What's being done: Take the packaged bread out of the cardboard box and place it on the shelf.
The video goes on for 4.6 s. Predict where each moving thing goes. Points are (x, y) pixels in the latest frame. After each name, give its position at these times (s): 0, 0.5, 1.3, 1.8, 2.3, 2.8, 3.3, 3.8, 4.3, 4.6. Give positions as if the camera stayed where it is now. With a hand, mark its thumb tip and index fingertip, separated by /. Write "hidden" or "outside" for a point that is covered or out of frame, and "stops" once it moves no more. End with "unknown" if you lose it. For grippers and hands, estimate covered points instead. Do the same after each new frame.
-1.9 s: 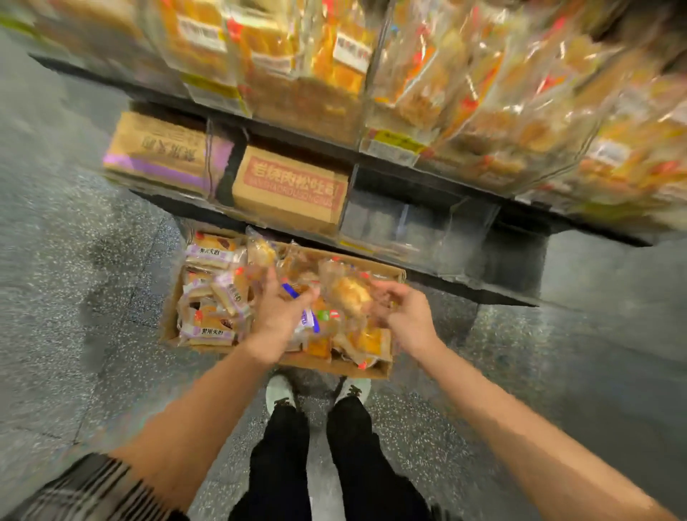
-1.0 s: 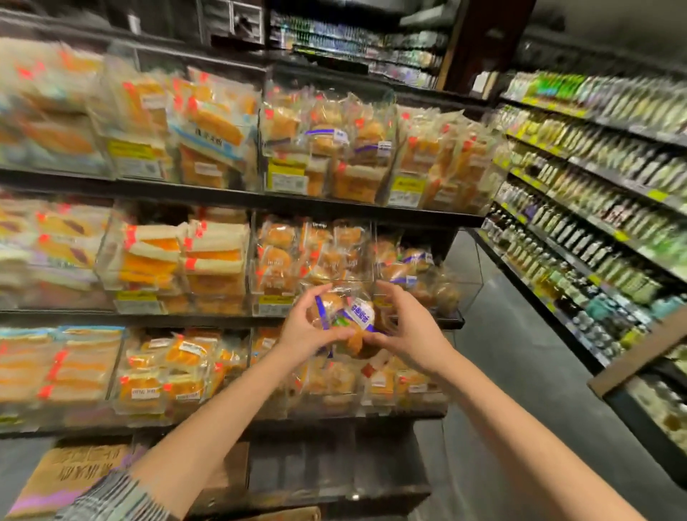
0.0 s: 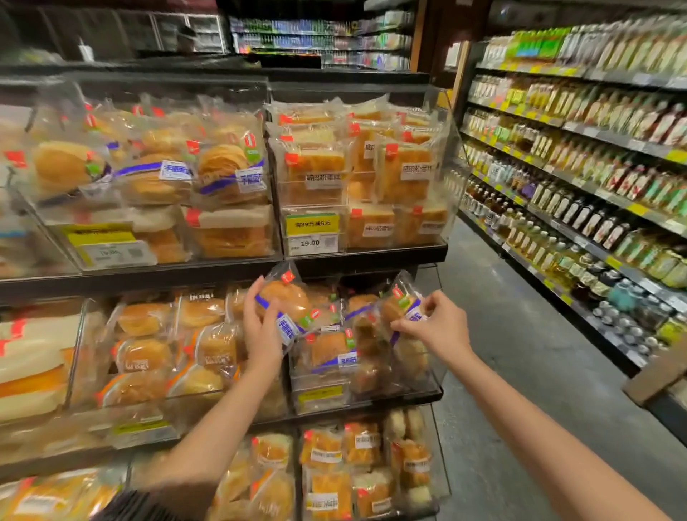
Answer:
round bread pack with blue stripe: (399, 309) (376, 310) (366, 301) (366, 290) (373, 288) (373, 292) (377, 290) stops
round bread pack with blue stripe: (286, 304) (287, 302) (312, 314) (303, 307) (274, 307) (267, 302) (274, 301) (311, 306) (325, 307) (312, 307)
left hand: (274, 300)/(264, 277) (268, 296)/(258, 279) (303, 313)/(295, 287) (290, 308)/(275, 284) (245, 309)/(235, 292) (237, 310)/(230, 292) (249, 302)/(237, 286) (307, 306)/(293, 283) (325, 311)/(314, 279) (302, 306)/(286, 279)
right hand: (390, 325)/(420, 316) (378, 312)/(393, 319) (365, 303)/(378, 310) (378, 292)/(400, 281) (333, 294)/(344, 296) (320, 298)/(337, 302) (324, 293)/(337, 306) (372, 357)/(371, 315) (371, 321)/(388, 321) (375, 342)/(386, 329)

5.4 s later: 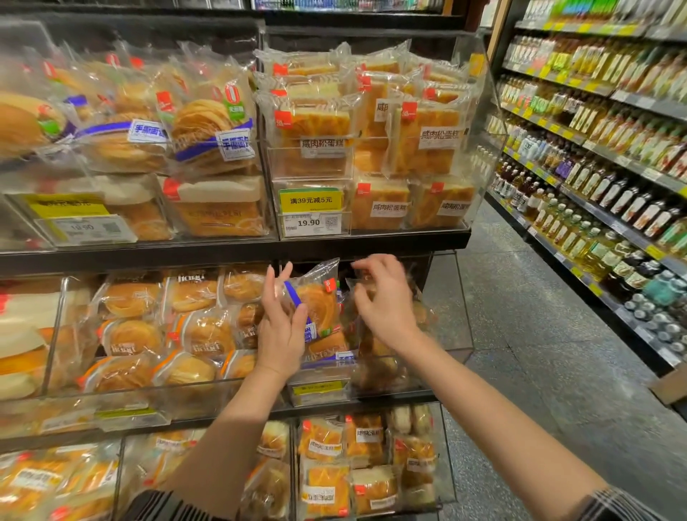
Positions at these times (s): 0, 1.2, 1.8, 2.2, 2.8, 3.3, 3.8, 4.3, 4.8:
round bread pack with blue stripe: (313, 304) (378, 297) (371, 295) (377, 299) stops
left hand: (306, 301)/(283, 262) (348, 333)/(345, 310) (345, 326)/(349, 303) (311, 357)/(323, 316) outside outside outside outside outside
right hand: (358, 283)/(358, 258) (383, 325)/(370, 314) (363, 304)/(369, 282) (380, 301)/(382, 296) outside outside outside outside outside

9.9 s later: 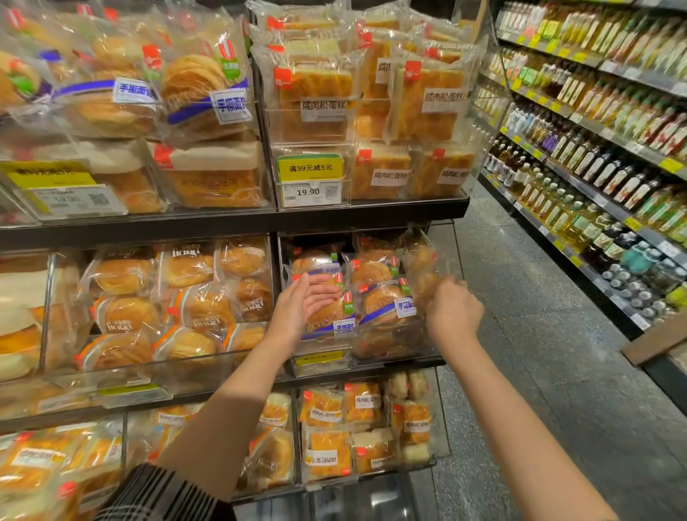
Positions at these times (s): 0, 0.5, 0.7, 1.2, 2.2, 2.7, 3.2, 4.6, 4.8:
left hand: (306, 272)/(331, 278) (340, 317)/(351, 305) (307, 355)/(322, 345) outside outside outside outside outside outside
right hand: (444, 297)/(451, 280) (414, 290)/(419, 267) (362, 310)/(352, 301) outside outside outside outside outside outside

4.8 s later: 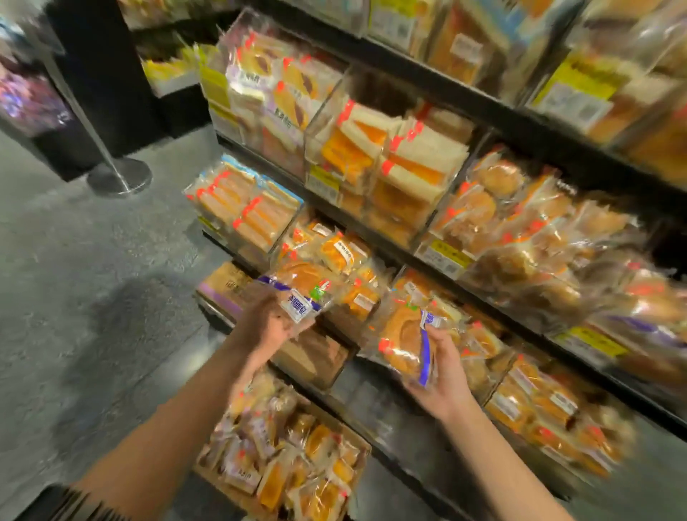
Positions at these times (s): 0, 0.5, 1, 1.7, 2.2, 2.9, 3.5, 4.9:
round bread pack with blue stripe: (302, 288) (525, 210) (592, 219) (576, 233) (652, 242) outside outside hidden
round bread pack with blue stripe: (406, 339) (651, 267) outside outside (685, 261) (685, 261) (685, 261) hidden
left hand: (304, 293)/(293, 302) (510, 230)/(527, 217) (607, 245)/(559, 225) (578, 253)/(554, 221) (679, 265)/(599, 238) (655, 321)/(671, 275) (640, 320)/(624, 287) (232, 374)/(245, 370)
right hand: (416, 334)/(392, 325) (664, 278)/(666, 290) outside (665, 263)/(683, 248) (661, 277)/(655, 264) outside outside (292, 401)/(290, 394)

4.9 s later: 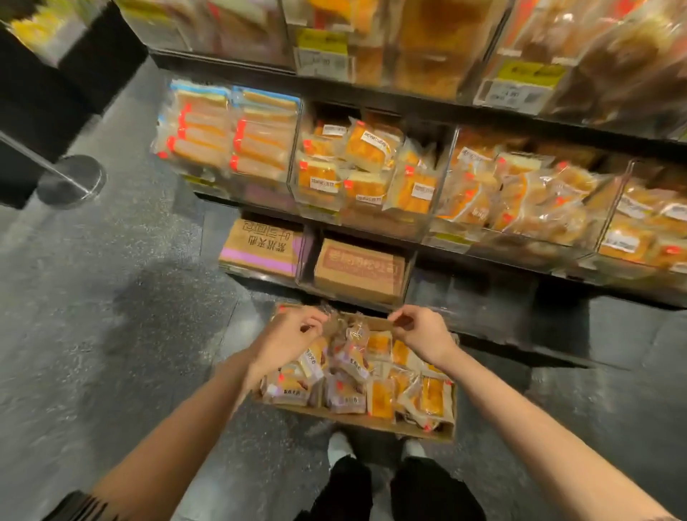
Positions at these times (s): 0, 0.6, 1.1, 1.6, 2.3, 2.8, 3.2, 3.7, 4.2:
round bread pack with blue stripe: (334, 324) (334, 324) (322, 322) (329, 321) (321, 352) (322, 358) (322, 342) (387, 231) outside
round bread pack with blue stripe: hidden hidden hidden hidden (356, 337) (363, 336) (364, 335) (470, 232) outside
left hand: (319, 329)/(330, 319) (302, 343)/(300, 337) (295, 352)/(299, 347) (303, 353)/(304, 357) (318, 351)/(304, 342) (319, 361)/(307, 344) (323, 346)/(308, 330) (384, 240)/(365, 202) outside
right hand: (392, 330)/(386, 324) (337, 336)/(336, 329) (336, 328)/(334, 327) (333, 331)/(343, 316) (360, 348)/(355, 329) (352, 338)/(366, 342) (369, 334)/(362, 339) (515, 227)/(464, 232) outside

